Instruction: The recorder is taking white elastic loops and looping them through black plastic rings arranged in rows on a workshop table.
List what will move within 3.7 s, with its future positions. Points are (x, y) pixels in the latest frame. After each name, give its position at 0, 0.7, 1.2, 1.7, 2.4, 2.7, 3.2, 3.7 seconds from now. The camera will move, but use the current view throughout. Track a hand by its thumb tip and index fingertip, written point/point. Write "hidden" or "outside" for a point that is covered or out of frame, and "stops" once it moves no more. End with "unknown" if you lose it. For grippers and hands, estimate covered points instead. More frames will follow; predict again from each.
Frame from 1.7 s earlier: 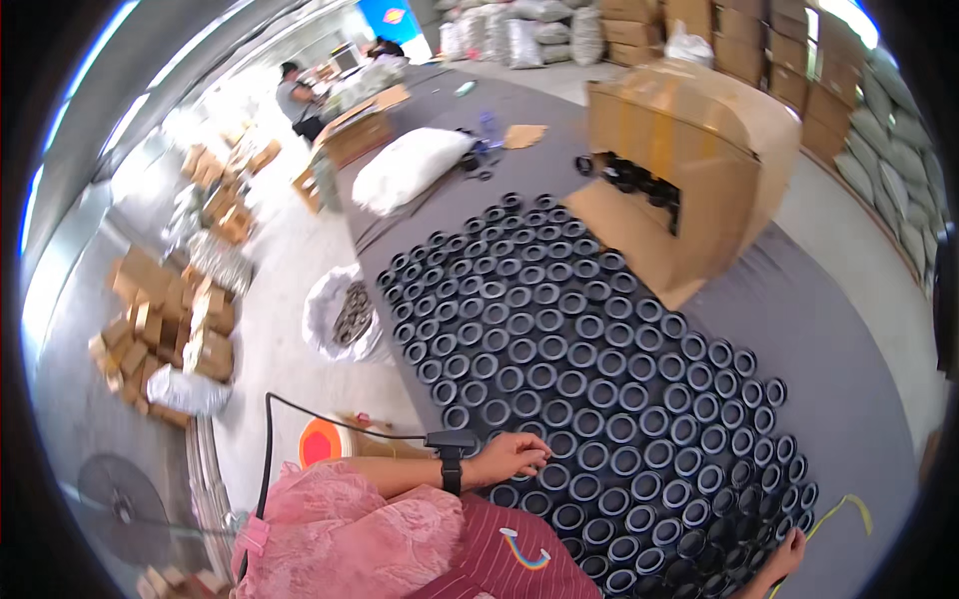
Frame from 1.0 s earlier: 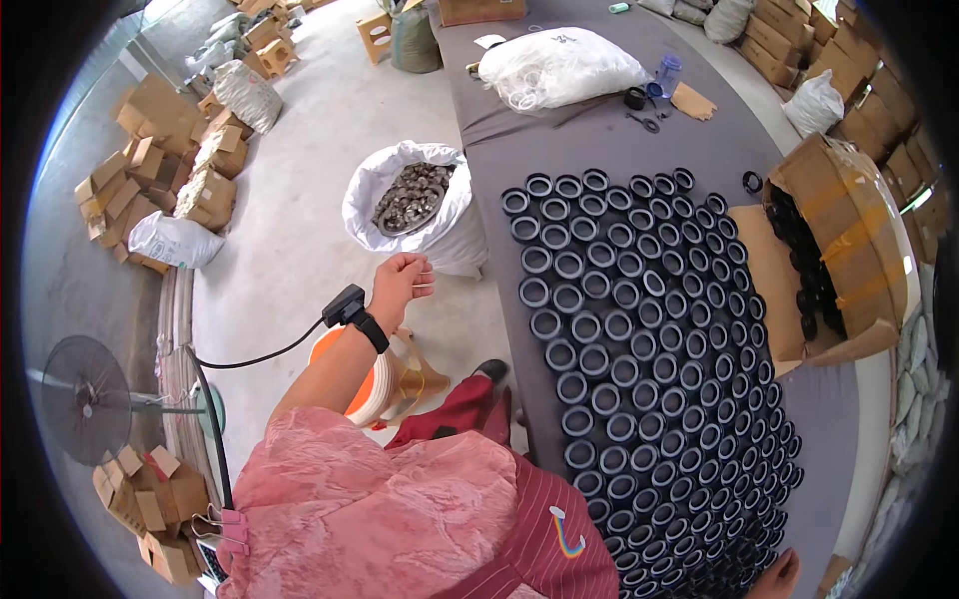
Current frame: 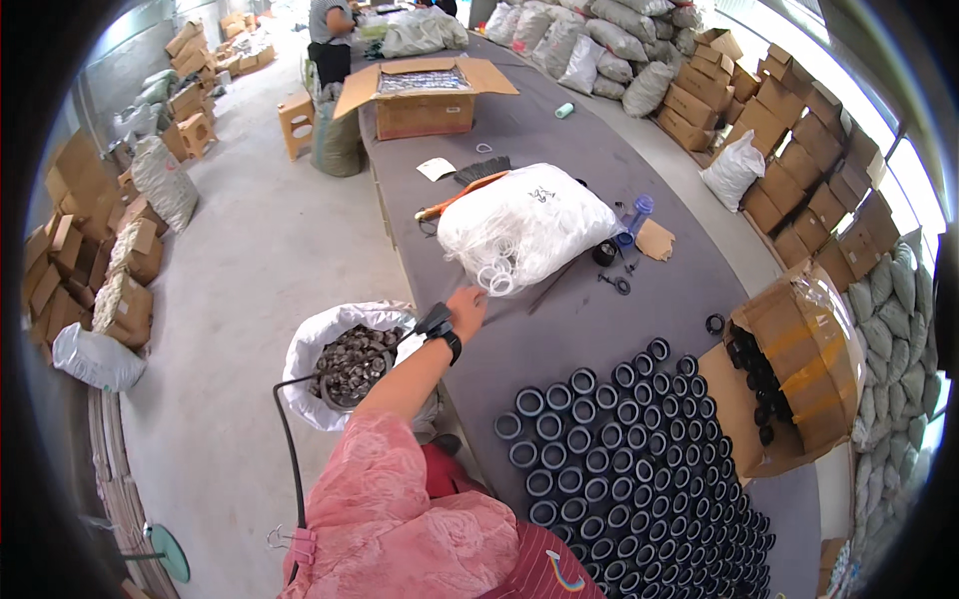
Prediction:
left hand: (481, 301)/(481, 291) (509, 273)/(511, 270) (508, 255)/(516, 242) (492, 236)/(495, 218) (483, 211)/(485, 204) (482, 216)/(483, 211) (496, 254)/(497, 253) (496, 251)/(512, 241)
right hand: (725, 598)/outside (670, 572)/(670, 575) (639, 576)/(643, 580) (623, 588)/(625, 591) (592, 596)/outside outside (600, 598)/outside (614, 579)/(614, 581)

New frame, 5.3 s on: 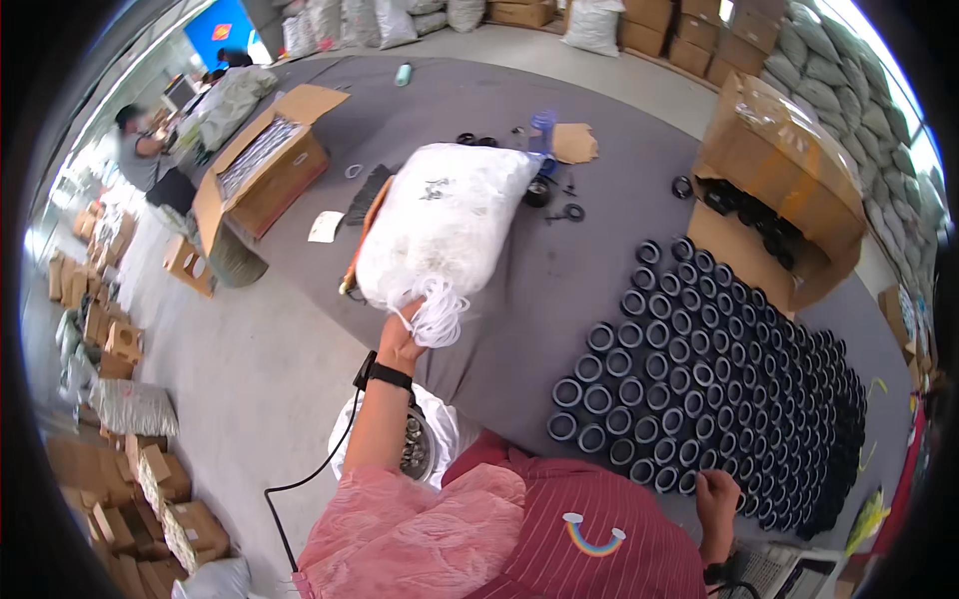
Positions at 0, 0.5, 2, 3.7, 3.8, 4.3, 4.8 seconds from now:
bunch of white loops: (435, 313) (701, 470) (812, 489) (830, 444) stops
white loop: hidden hidden (835, 496) (832, 399) stops
white loop: hidden hidden hidden hidden hidden (838, 451) (837, 412)
left hand: (425, 297)/(431, 283) (697, 449)/(718, 438) (816, 487)/(816, 479) (834, 439)/(829, 430) stops
right hand: (701, 479)/(705, 477) (736, 494)/(729, 488) (840, 502)/(839, 502) (839, 404)/(839, 403) (843, 405)/(842, 405) (843, 443)/(841, 444) (842, 415)/(840, 414)

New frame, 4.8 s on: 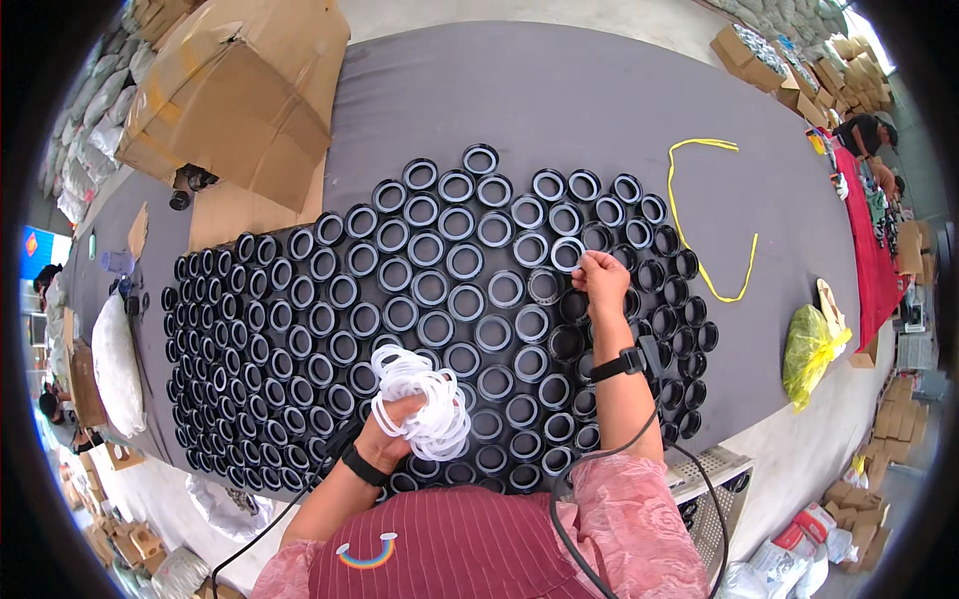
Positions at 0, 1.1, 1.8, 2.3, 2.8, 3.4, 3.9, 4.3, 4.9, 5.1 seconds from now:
bunch of white loops: (423, 404) (463, 407) (465, 424) (461, 421) (457, 420) (474, 422) (483, 434) (482, 439) (457, 484) (460, 496)
white loop: (566, 255) (541, 269) (543, 281) stops
left hand: (425, 402)/(433, 374) (463, 405)/(471, 370) (467, 426)/(474, 391) (461, 424)/(469, 389) (458, 421)/(465, 387) (473, 421)/(479, 388) (483, 431)/(489, 402) (482, 444)/(489, 410) (462, 462)/(465, 427) (453, 480)/(465, 441)
right hand: (583, 255)/(582, 254) (541, 295)/(545, 290) (534, 290)/(542, 286) (563, 282)/(562, 283) (561, 285)/(560, 286) (559, 285)/(560, 280) (480, 404)/(476, 374) (489, 399)/(484, 377) (462, 492)/(462, 456) (470, 497)/(471, 462)

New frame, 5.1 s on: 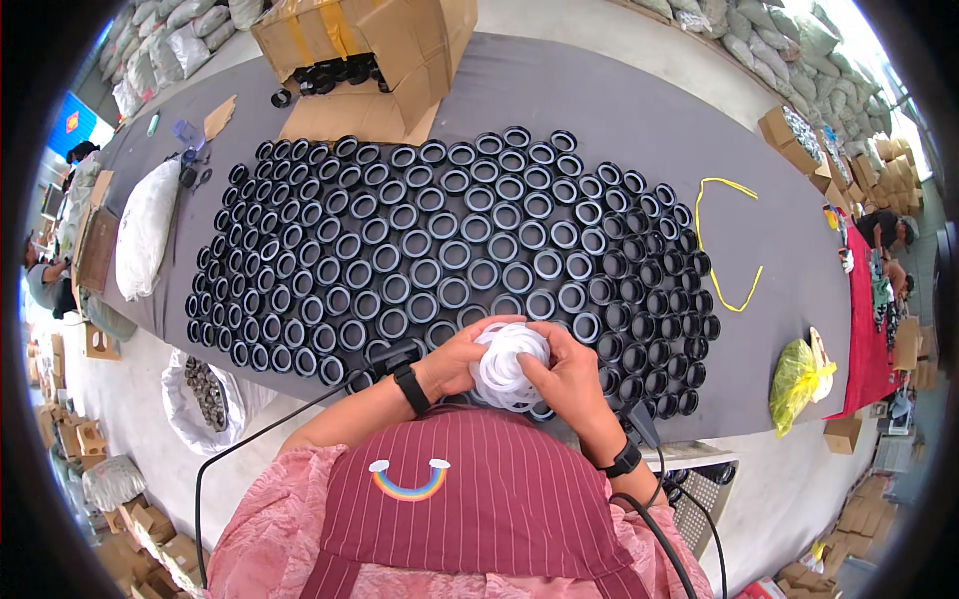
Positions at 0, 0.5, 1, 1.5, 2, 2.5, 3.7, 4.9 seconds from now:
bunch of white loops: (508, 365) (507, 362) (508, 360) (516, 355) (514, 330) (515, 302) (533, 295) (530, 282)
white loop: hidden hidden hidden hidden (577, 298) (615, 230) stops
white loop: hidden hidden hidden hidden hidden hidden (613, 251) (636, 221)
left hand: (507, 348)/(522, 320) (505, 342)/(518, 318) (501, 329)/(514, 313) (509, 351)/(526, 314) (505, 326)/(517, 295) (506, 298)/(512, 271) (524, 293)/(529, 265) (521, 283)/(523, 250)
right hand: (524, 358)/(531, 327) (530, 361)/(535, 336) (522, 372)/(521, 366) (551, 338)/(543, 343) (598, 303)/(594, 297) (626, 236)/(624, 237) (632, 251)/(626, 254) (579, 261)/(575, 264)

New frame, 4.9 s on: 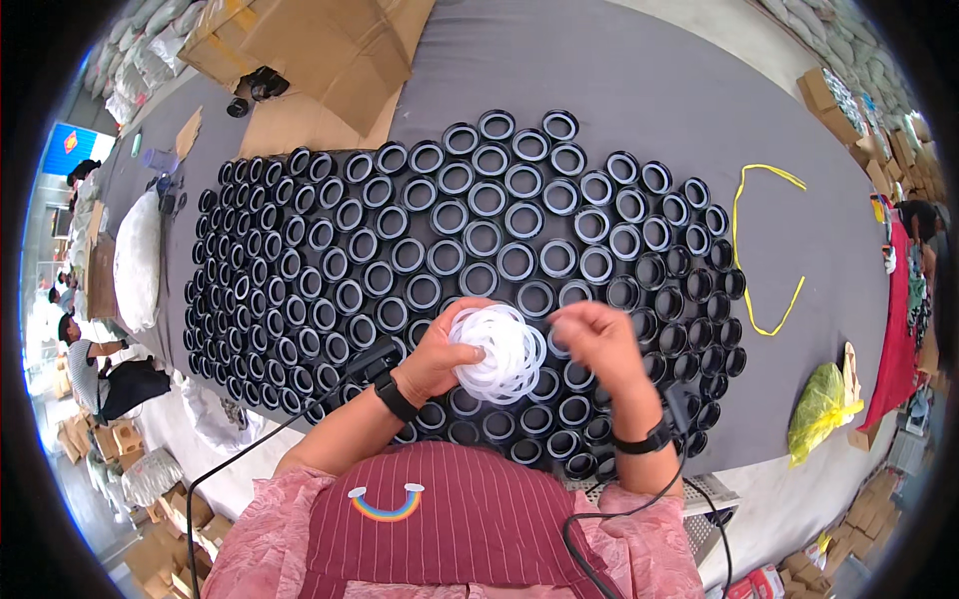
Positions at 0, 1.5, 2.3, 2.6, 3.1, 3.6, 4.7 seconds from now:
bunch of white loops: (498, 353) (510, 357) (516, 367) (511, 360) (498, 350) (493, 347) (501, 344)
white loop: hidden hidden hidden (555, 396) (679, 301) (724, 281) (731, 289)
left hand: (483, 358)/(493, 305) (495, 355)/(504, 309) (500, 366)/(511, 311) (494, 362)/(506, 307) (483, 351)/(496, 304) stops
right hand: (567, 317)/(562, 319) (722, 269)/(724, 269) (556, 388)/(553, 386) (578, 388)/(575, 390) (692, 312)/(688, 309) (735, 291)/(733, 290) (741, 296)/(741, 300)

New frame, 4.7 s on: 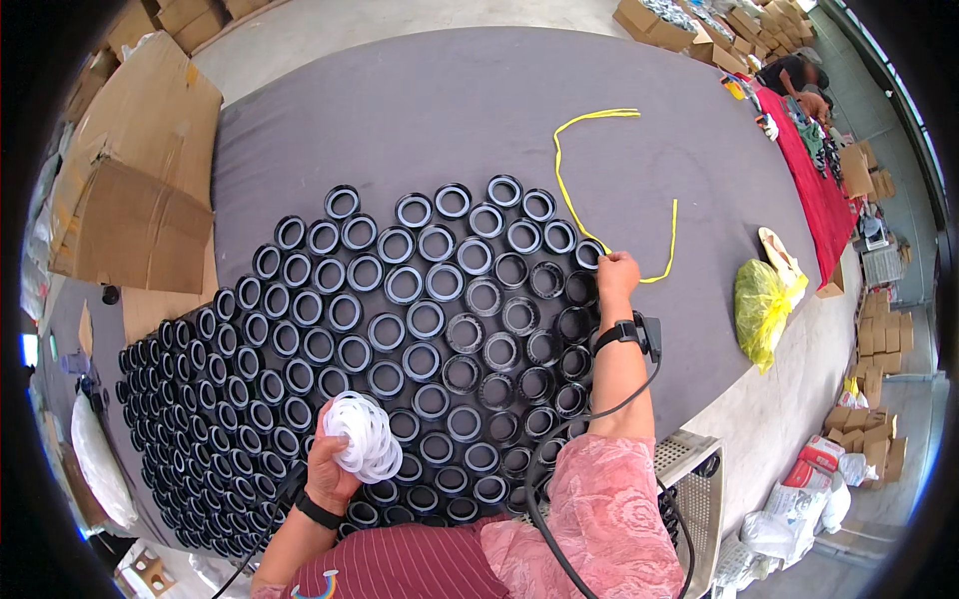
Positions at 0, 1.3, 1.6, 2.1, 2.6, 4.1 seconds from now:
bunch of white loops: (361, 437) (367, 440) (368, 440) (370, 441) (363, 442) (379, 470)
right hand: (602, 256)/(605, 259) (536, 255)/(542, 246) (527, 257)/(531, 247) (531, 259)/(538, 255) (405, 412)/(399, 406) (414, 469)/(408, 463)

